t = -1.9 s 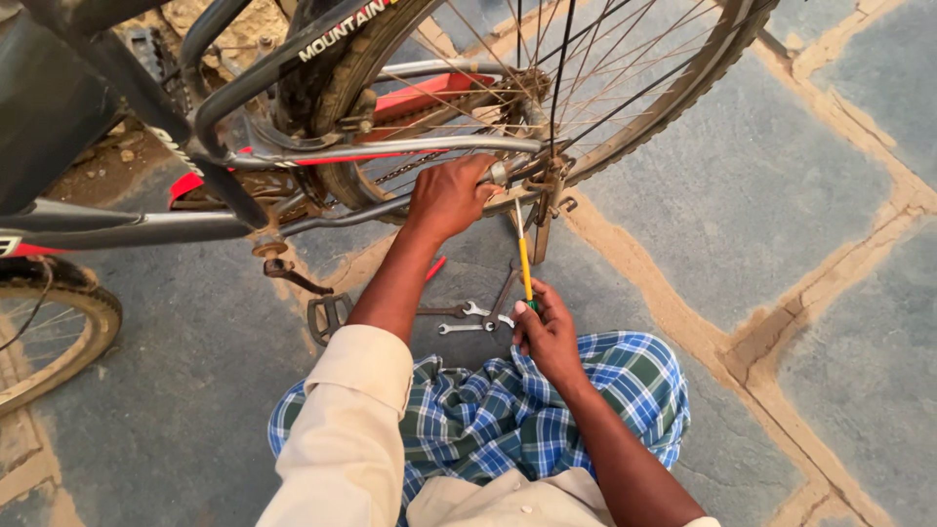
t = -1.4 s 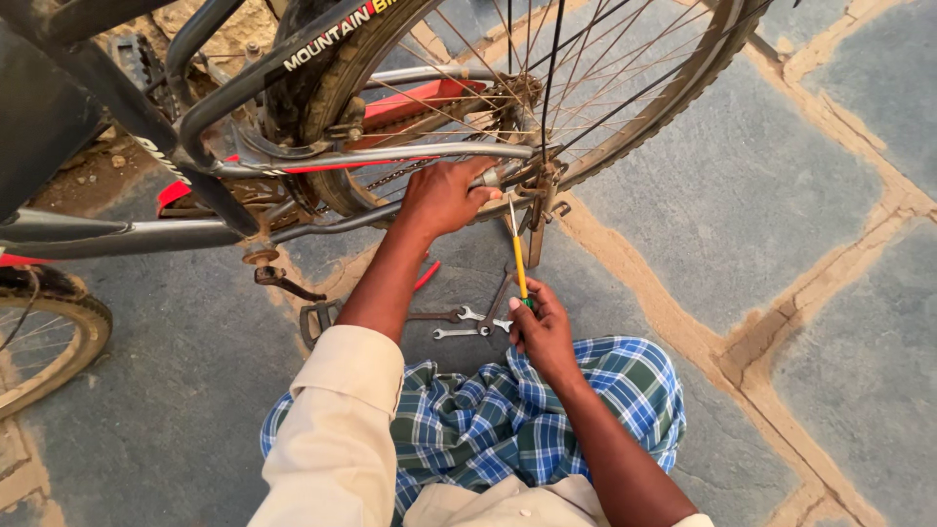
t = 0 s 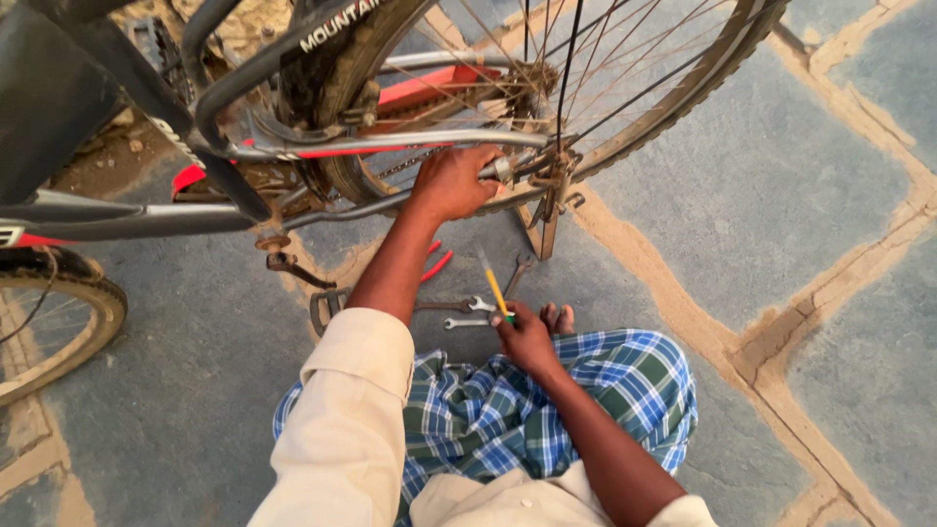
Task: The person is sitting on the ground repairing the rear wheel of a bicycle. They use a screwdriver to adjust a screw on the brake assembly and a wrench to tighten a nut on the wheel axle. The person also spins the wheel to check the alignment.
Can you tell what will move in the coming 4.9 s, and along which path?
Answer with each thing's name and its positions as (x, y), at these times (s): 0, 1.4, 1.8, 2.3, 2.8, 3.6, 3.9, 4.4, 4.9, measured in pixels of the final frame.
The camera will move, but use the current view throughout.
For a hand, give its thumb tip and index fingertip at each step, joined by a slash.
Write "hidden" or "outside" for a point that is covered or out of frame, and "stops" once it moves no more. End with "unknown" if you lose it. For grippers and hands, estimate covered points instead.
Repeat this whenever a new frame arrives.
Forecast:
yellow screwdriver with green handle: (495, 288) (470, 339) stops
long dark wrench: (441, 306) hidden (515, 225) (597, 214) (610, 219) (635, 133) (609, 127) (584, 133) (603, 141)
left hand: (501, 189)/(500, 155) (506, 184)/(507, 149) (509, 188)/(501, 150) (519, 188)/(511, 148) (521, 187)/(511, 145) (569, 165)/(539, 149) (569, 163)/(541, 146) (564, 169)/(543, 144) (563, 177)/(539, 148)
right hand: (494, 315)/(499, 301) (462, 314)/(456, 307) (531, 252)/(528, 242) (610, 229)/(613, 221) (636, 224)/(638, 222) (654, 125)/(659, 121) (614, 113)/(618, 109) (587, 110)/(589, 104) (620, 151)/(605, 142)

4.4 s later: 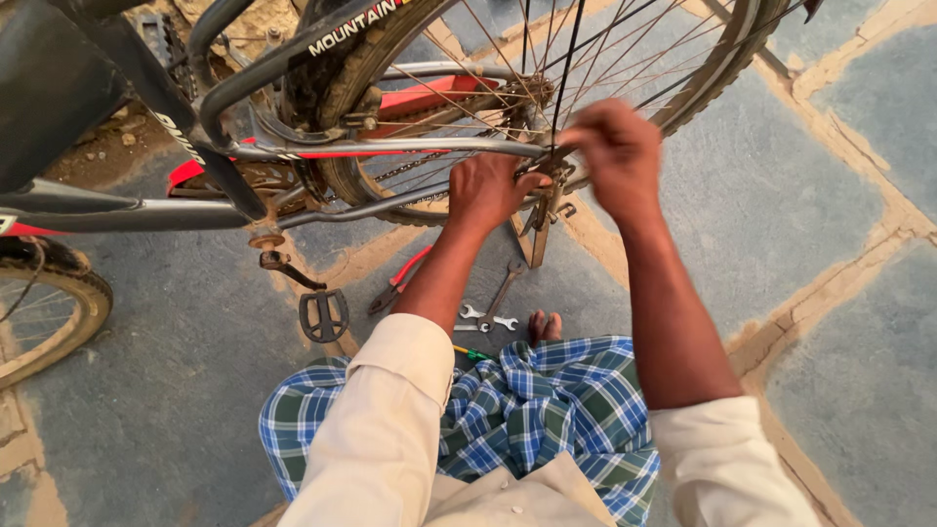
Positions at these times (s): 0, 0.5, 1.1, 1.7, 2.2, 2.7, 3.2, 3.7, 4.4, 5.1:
long dark wrench: (561, 152) (584, 159) (574, 155) (589, 129) (590, 131) (582, 126) (539, 124) (542, 168) (544, 204) (508, 233)
left hand: (549, 181)/(529, 156) (548, 189)/(525, 161) (550, 188)/(530, 159) (561, 171)/(532, 154) (553, 175)/(532, 152) (485, 115)/(506, 137) (488, 127)/(506, 115) (490, 120)/(520, 136) (482, 130)/(518, 142) (493, 200)/(482, 176)
right hand: (568, 127)/(571, 121) (602, 166)/(588, 157) (597, 151)/(584, 160) (663, 72)/(643, 68) (658, 52)/(583, 65) (681, 38)/(554, 85) (563, 59)/(494, 72) (544, 123)/(575, 101) (518, 247)/(508, 232) (518, 267)/(504, 256)

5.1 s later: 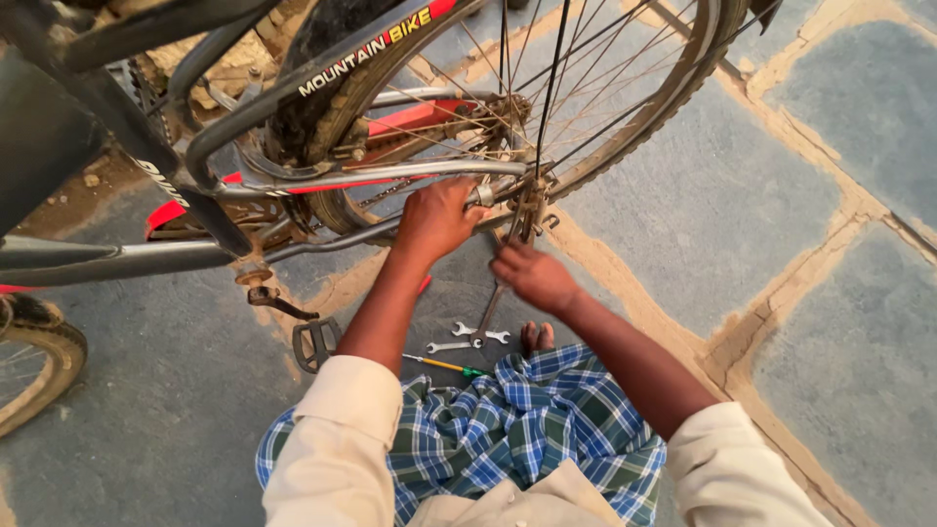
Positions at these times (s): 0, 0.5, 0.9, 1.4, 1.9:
long dark wrench: (499, 243) (466, 312) (576, 227) (587, 174) (572, 175)
right hand: (511, 275)/(497, 266) (461, 344)/(454, 339) (646, 214)/(626, 218) (654, 123)/(637, 130) (609, 126)/(602, 133)

